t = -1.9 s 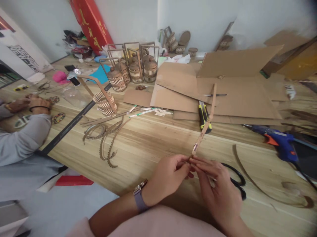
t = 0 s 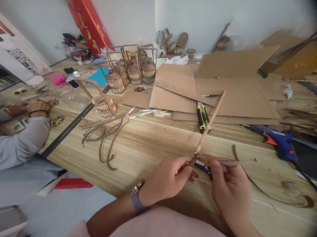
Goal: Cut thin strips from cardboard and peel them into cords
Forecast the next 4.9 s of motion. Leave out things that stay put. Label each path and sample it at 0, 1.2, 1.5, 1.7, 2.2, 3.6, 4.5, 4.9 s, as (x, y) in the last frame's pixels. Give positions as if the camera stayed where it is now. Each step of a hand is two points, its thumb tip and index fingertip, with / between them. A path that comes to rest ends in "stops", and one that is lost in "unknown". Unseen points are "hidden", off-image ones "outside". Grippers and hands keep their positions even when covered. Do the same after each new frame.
long corrugated cardboard strip: (200, 145) (198, 138) (197, 138) (200, 143) (199, 142) (195, 162) (168, 160) (165, 160)
thin curly brown paper strip: (230, 163) (208, 151) (212, 152) (220, 152) (220, 153) (247, 143) hidden hidden
left hand: (192, 167)/(199, 168) (200, 155)/(208, 156) (199, 158)/(206, 159) (200, 159)/(205, 162) (199, 157)/(203, 156) (184, 173)/(182, 183) (165, 170)/(162, 176) (162, 171)/(158, 176)
right hand: (208, 158)/(203, 158) (201, 157)/(199, 151) (205, 154)/(202, 151) (211, 150)/(210, 151) (215, 151)/(214, 155) (240, 135)/(238, 144) unknown

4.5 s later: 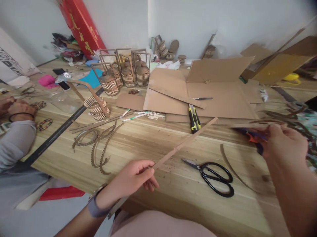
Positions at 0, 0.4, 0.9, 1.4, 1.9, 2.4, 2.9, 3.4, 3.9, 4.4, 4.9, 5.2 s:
long corrugated cardboard strip: (162, 161) (160, 161) (162, 167) (203, 95) (195, 112) (187, 119) (187, 119) (186, 118) (186, 118) (182, 116) (178, 110) (175, 109)
black scissors: (210, 174) (210, 174) (210, 174) (210, 174) (210, 174) (210, 174) (210, 174) (210, 174) (210, 174) (212, 180) (230, 198) (249, 216)
left hand: (159, 171)/(157, 177) (157, 172)/(153, 178) (157, 177)/(156, 184) (164, 141)/(172, 146) (211, 176)/(201, 176) (196, 159)/(191, 167) (202, 163)/(197, 167) (202, 164)/(197, 169) (203, 164)/(197, 169) (205, 163)/(197, 167) (235, 161)/(219, 161) (227, 167)/(224, 166)

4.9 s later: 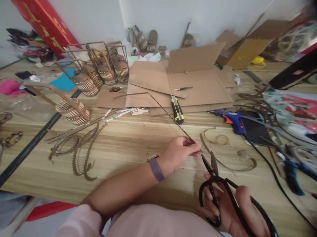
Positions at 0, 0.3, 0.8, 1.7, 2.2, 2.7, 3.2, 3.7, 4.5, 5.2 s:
long corrugated cardboard strip: (158, 103) (155, 102) (150, 107) (191, 60) (249, 70) (161, 105) (165, 112) (165, 113) (163, 115) (168, 113)
black scissors: (209, 177) (224, 189) (222, 185) (215, 176) (200, 163) stops
left hand: (211, 144)/(199, 146) (206, 150)/(203, 149) (206, 155)/(206, 154) (214, 168)/(217, 175) (186, 179)/(189, 187) (168, 143)/(170, 149) (174, 154)/(179, 155) (178, 151)/(181, 153) (182, 159)/(175, 161) (181, 161)/(175, 162)

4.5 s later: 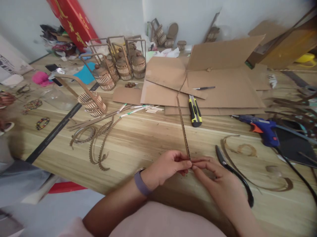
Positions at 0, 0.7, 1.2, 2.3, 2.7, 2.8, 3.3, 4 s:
long corrugated cardboard strip: (181, 115) (187, 113) (192, 113) (197, 116) (195, 115) (193, 115) (191, 117) (187, 117)
left hand: (199, 165)/(190, 165) (197, 166)/(190, 167) (192, 166)/(193, 173) (187, 177)/(185, 179) (187, 177)/(186, 179) (187, 177)/(187, 179) (191, 173)/(186, 178) (187, 166)/(185, 175)
right hand: (194, 165)/(191, 170) (192, 167)/(192, 175) (192, 167)/(193, 178) (191, 172)/(197, 182) (190, 172)/(194, 181) (190, 172)/(195, 181) (190, 171)/(194, 180) (192, 174)/(189, 172)

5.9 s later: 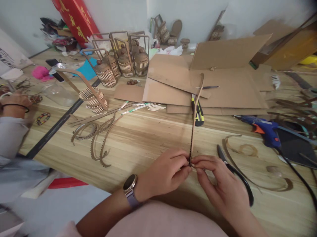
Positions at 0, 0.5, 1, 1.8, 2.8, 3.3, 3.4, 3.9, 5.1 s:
long corrugated cardboard strip: (194, 120) (185, 118) (188, 121) (191, 121) (199, 128) (198, 129) (198, 129) (197, 130) (194, 131)
left hand: (192, 168)/(189, 174) (190, 164)/(184, 170) (185, 167)/(184, 174) (190, 166)/(185, 177) (188, 167)/(184, 174) (190, 163)/(189, 175) (190, 163)/(189, 175) (195, 165)/(195, 174) (195, 166)/(195, 176)
right hand: (199, 166)/(195, 169) (196, 166)/(193, 169) (203, 163)/(199, 166) (199, 163)/(195, 163) (207, 160)/(198, 158) (192, 171)/(193, 158) (192, 168)/(193, 157) (199, 168)/(200, 159) (198, 163)/(197, 164)

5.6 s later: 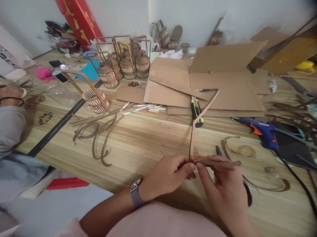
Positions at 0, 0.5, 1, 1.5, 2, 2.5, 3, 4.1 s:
long corrugated cardboard strip: (193, 133) (196, 135) (207, 132) (201, 137) (203, 140) (194, 142) (201, 145) (202, 145)
left hand: (195, 164)/(193, 175) (194, 166)/(196, 177) (194, 164)/(198, 173) (192, 167)/(200, 174) (195, 163)/(198, 174) (196, 165)/(201, 170) stops
right hand: (196, 162)/(198, 160) (198, 164)/(198, 162) (197, 166)/(198, 165) (205, 160)/(208, 162) (196, 167)/(196, 160) (203, 164)/(214, 160) (202, 162)/(203, 163) (199, 166)/(198, 163)

